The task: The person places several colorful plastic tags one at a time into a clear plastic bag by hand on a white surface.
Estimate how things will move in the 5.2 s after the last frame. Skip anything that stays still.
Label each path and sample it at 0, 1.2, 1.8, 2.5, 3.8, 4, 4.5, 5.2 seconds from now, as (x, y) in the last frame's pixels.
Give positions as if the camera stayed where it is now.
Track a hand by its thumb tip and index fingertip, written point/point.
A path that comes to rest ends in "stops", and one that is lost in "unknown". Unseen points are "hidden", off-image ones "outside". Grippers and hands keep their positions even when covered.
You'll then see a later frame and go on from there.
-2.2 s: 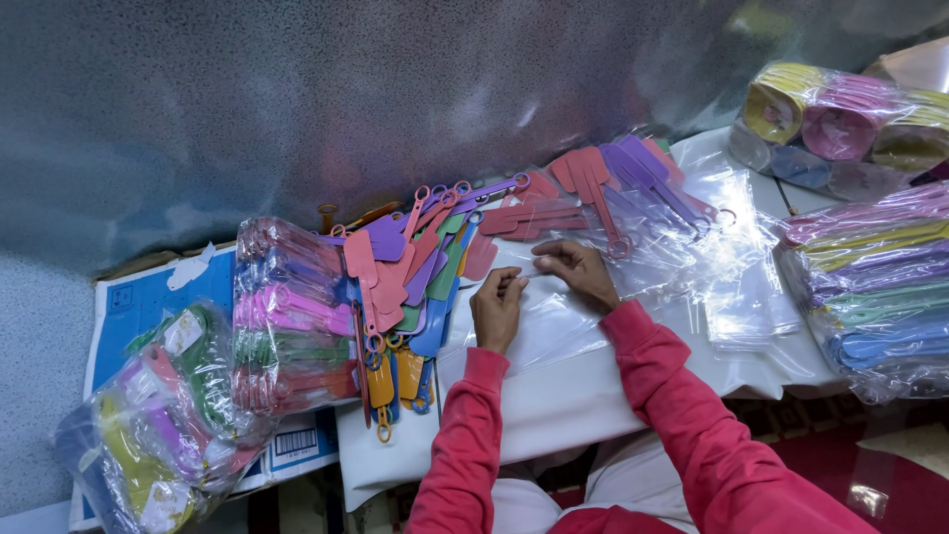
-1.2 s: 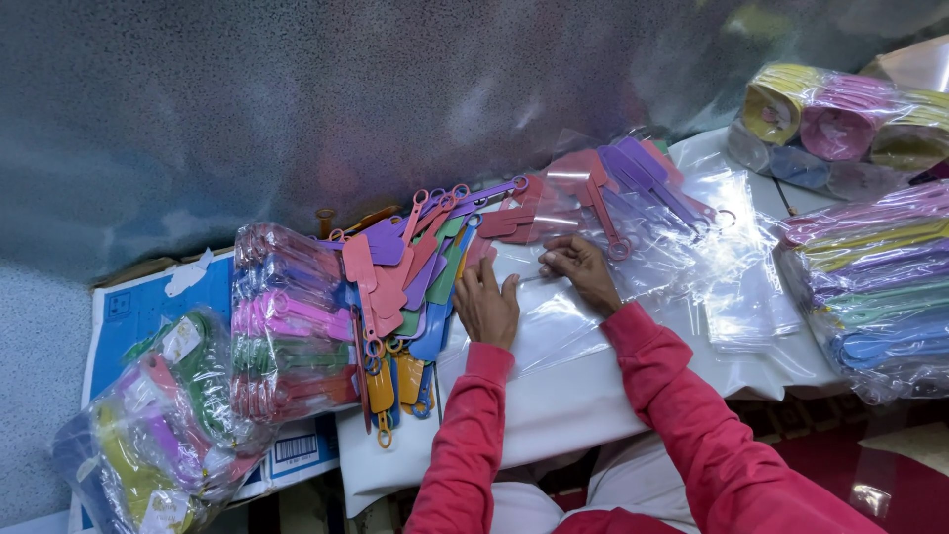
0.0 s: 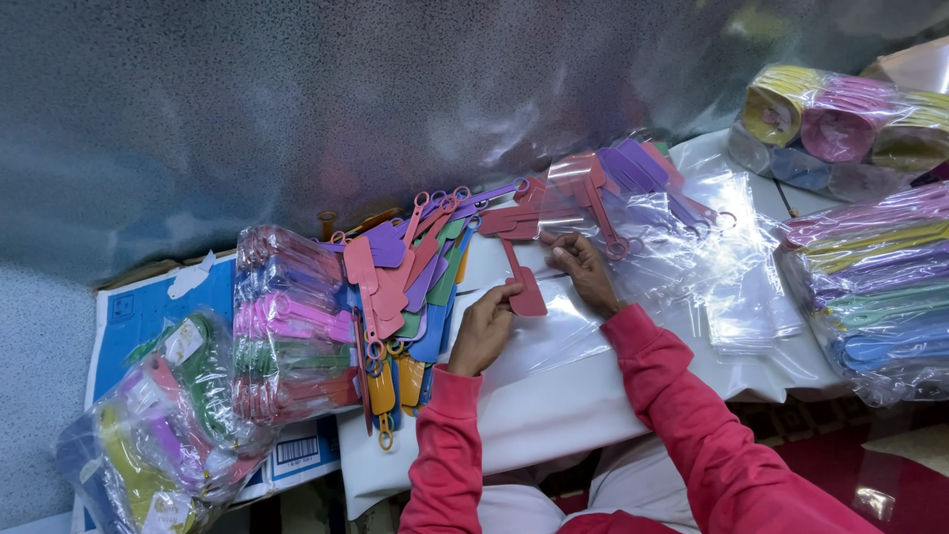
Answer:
salmon-pink plastic tag: (520, 279) (498, 298) (495, 295) (488, 295) (503, 300) (506, 296) (511, 287) (516, 272)
clear plastic bag: (571, 197) (574, 196) (570, 195) (571, 196) (580, 199) (581, 197) (593, 197) (610, 220)
left hand: (502, 317)/(521, 287) (543, 286)/(521, 272) (524, 289)/(510, 266) (522, 286)/(505, 260) (537, 294)/(531, 272) (537, 292)/(524, 267) (535, 289)/(504, 270) (537, 288)/(490, 263)
right hand: (553, 245)/(552, 243) (548, 255)/(551, 231) (550, 249)/(549, 243) (544, 258)/(551, 234) (548, 252)/(553, 230) (546, 257)/(549, 233) (546, 259)/(548, 242) (542, 258)/(538, 260)

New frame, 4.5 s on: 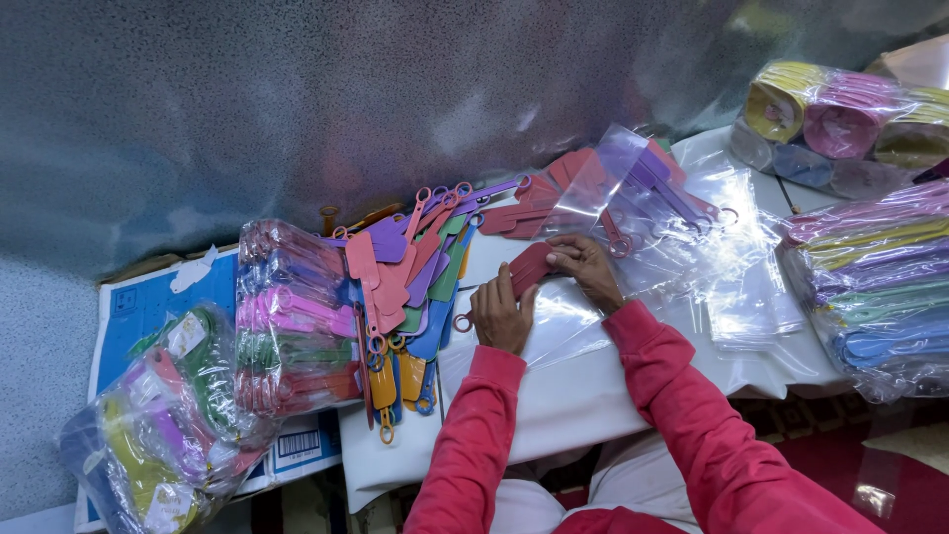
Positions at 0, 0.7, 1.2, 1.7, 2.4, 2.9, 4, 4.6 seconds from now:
salmon-pink plastic tag: (513, 282) (518, 267) (525, 258) (544, 251) (586, 230) (571, 235) (579, 221) (546, 223)
clear plastic bag: (596, 193) (613, 215) (618, 202) (619, 206) (604, 221) (580, 231) (580, 218) (549, 219)
left hand: (537, 284)/(506, 265) (540, 283)/(492, 258) (486, 283)/(484, 274) (488, 279)/(484, 265) (524, 284)/(516, 267) (498, 277)/(496, 269) (522, 285)/(493, 265) (518, 284)/(523, 269)
right hand: (548, 254)/(550, 237) (544, 253)/(540, 255) (553, 246)/(546, 246) (546, 256)/(542, 256) (542, 267)/(539, 262) (555, 252)/(548, 258) (555, 256)/(557, 267) (573, 239)/(546, 248)

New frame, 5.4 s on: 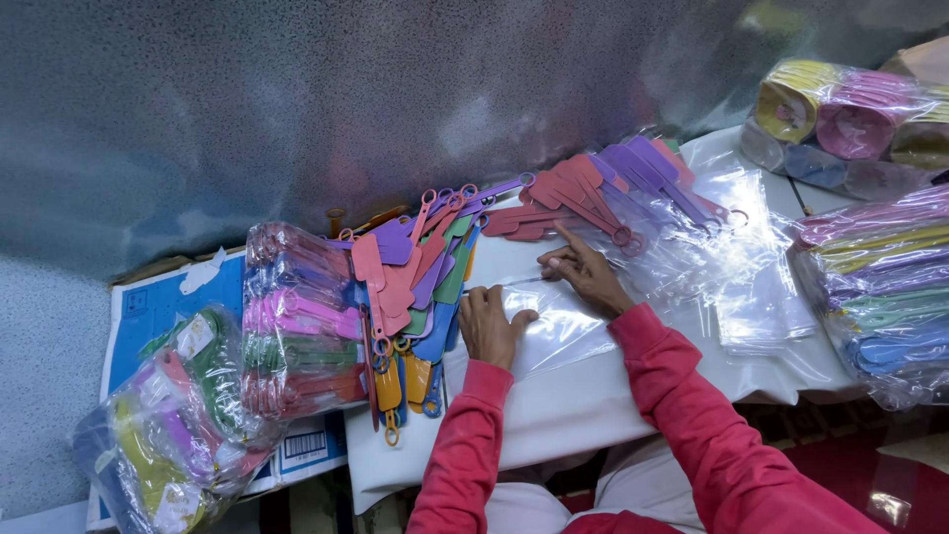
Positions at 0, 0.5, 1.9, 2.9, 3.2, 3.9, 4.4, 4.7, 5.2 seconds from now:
green plastic tag: (454, 271) (454, 271) (454, 271) (454, 271) (454, 271) (453, 270) (487, 259) (509, 260) (497, 271)
clear plastic bag: (546, 309) (573, 278) (568, 224) (571, 209) (576, 209) (581, 206) stops
left hand: (533, 314)/(502, 293) (534, 276)/(532, 269) (533, 277)/(526, 271) (538, 279)/(541, 277) (534, 275)/(535, 271) (486, 271)/(466, 259) (492, 288)/(494, 276) (509, 298)/(514, 271) (497, 277)/(503, 273)
right hand: (552, 261)/(553, 221) (538, 281)/(538, 272) (544, 279)/(543, 244) (545, 271)/(543, 253) (545, 269)/(544, 255) (547, 263)/(547, 248) stops

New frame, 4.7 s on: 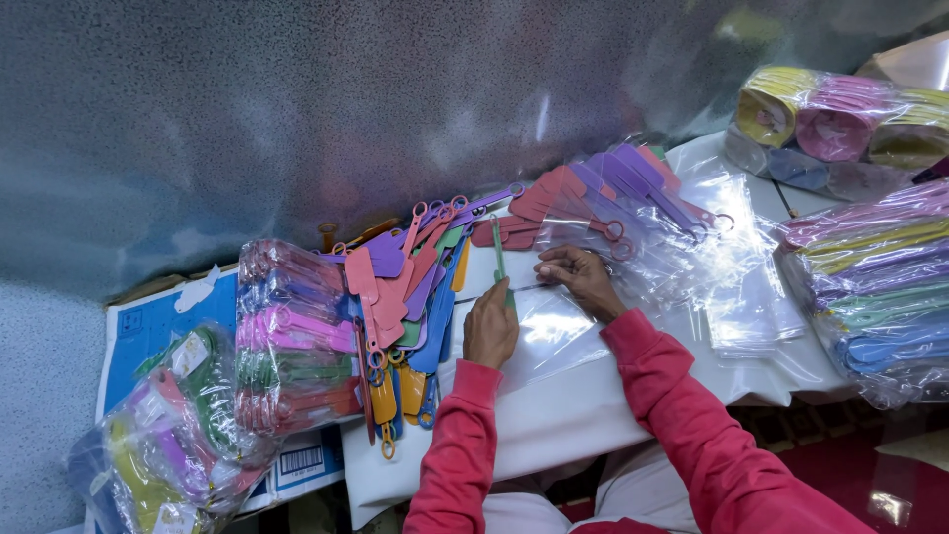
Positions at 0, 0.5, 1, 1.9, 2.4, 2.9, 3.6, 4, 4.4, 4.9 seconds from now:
green plastic tag: (501, 270) (489, 281) (508, 312) (507, 318) (508, 319) (507, 319) (504, 315) (506, 316) (507, 317) (509, 306)
clear plastic bag: (575, 212) (575, 212) (575, 212) (573, 215) (569, 213) (567, 212) (564, 213) (555, 206) (553, 206) (563, 201)
left hand: (503, 307)/(507, 280) (489, 287)/(495, 283) (537, 307)/(525, 276) (540, 319)/(524, 288) (540, 321)/(527, 290) (539, 321)/(525, 290) (534, 314)/(518, 285) (536, 318)/(522, 287) (541, 320)/(526, 289) (538, 308)/(509, 288)

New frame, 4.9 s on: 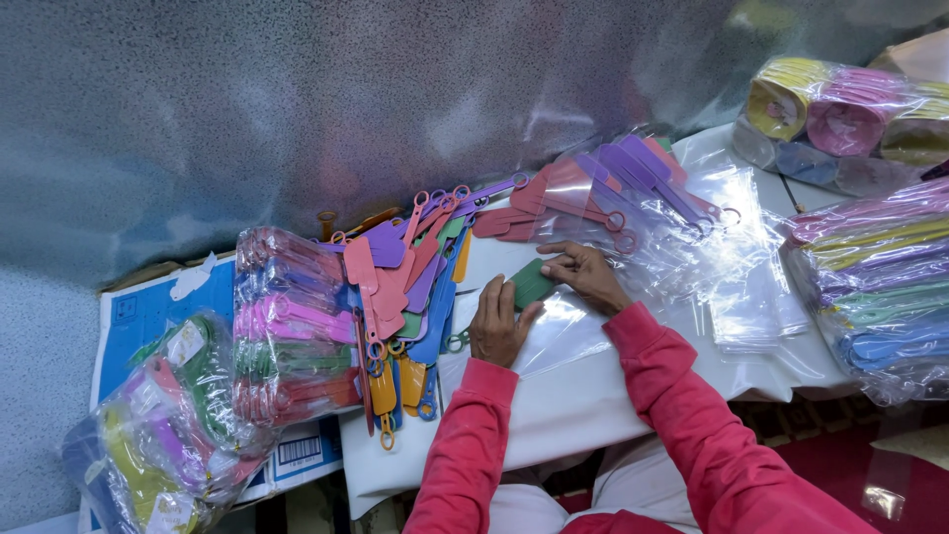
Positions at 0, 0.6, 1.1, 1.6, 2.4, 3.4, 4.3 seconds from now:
green plastic tag: (512, 300) (507, 280) (522, 268) (538, 251) (606, 221) (588, 223) (567, 210)
clear plastic bag: (568, 194) (592, 200) (610, 204) (624, 202) (612, 218) (590, 222) (568, 209)
left hand: (541, 302)/(512, 281) (535, 298)/(488, 271) (503, 289)/(495, 275) (478, 290)/(466, 269) (532, 268)/(526, 257) (513, 274)/(510, 270) (525, 268)/(520, 261)
right hand: (544, 270)/(539, 247) (540, 269)/(542, 275) (541, 271)/(542, 273) (552, 251)/(548, 256) (548, 256)/(543, 256) (564, 245)/(548, 244) (579, 251)/(546, 255)

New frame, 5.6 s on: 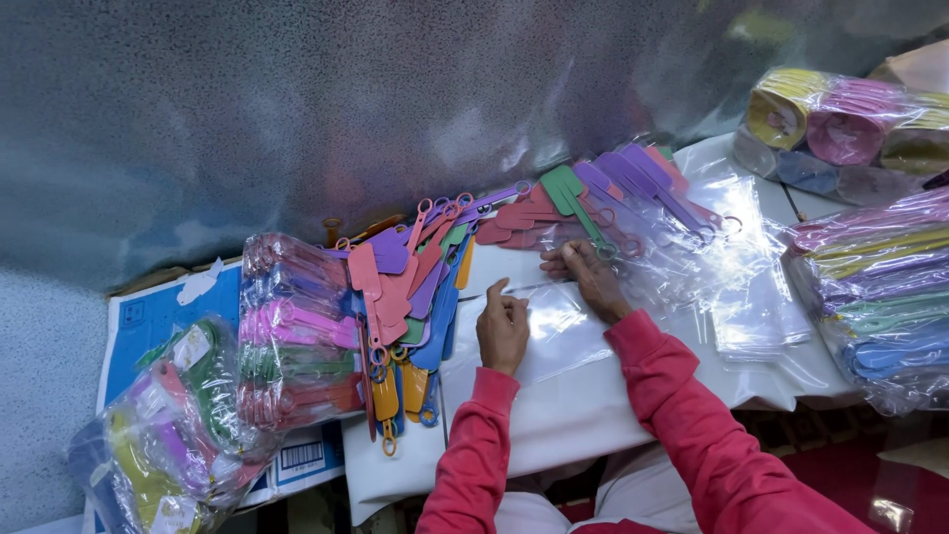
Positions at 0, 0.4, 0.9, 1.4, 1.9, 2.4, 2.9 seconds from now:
clear plastic bag: (546, 314) (544, 311) (556, 304) (564, 255) (570, 248) (577, 245) (581, 232)
left hand: (522, 301)/(509, 284) (532, 297)/(522, 282) (531, 300)/(533, 290) (534, 282)/(526, 276) (537, 278)/(538, 277) (543, 275)/(542, 274) (446, 271)/(400, 244)
right hand: (565, 246)/(557, 252) (560, 246)/(553, 249) (561, 253)/(556, 242) (545, 281)/(541, 250) (544, 276)/(541, 255) (546, 270)/(545, 257) (546, 267)/(547, 251)

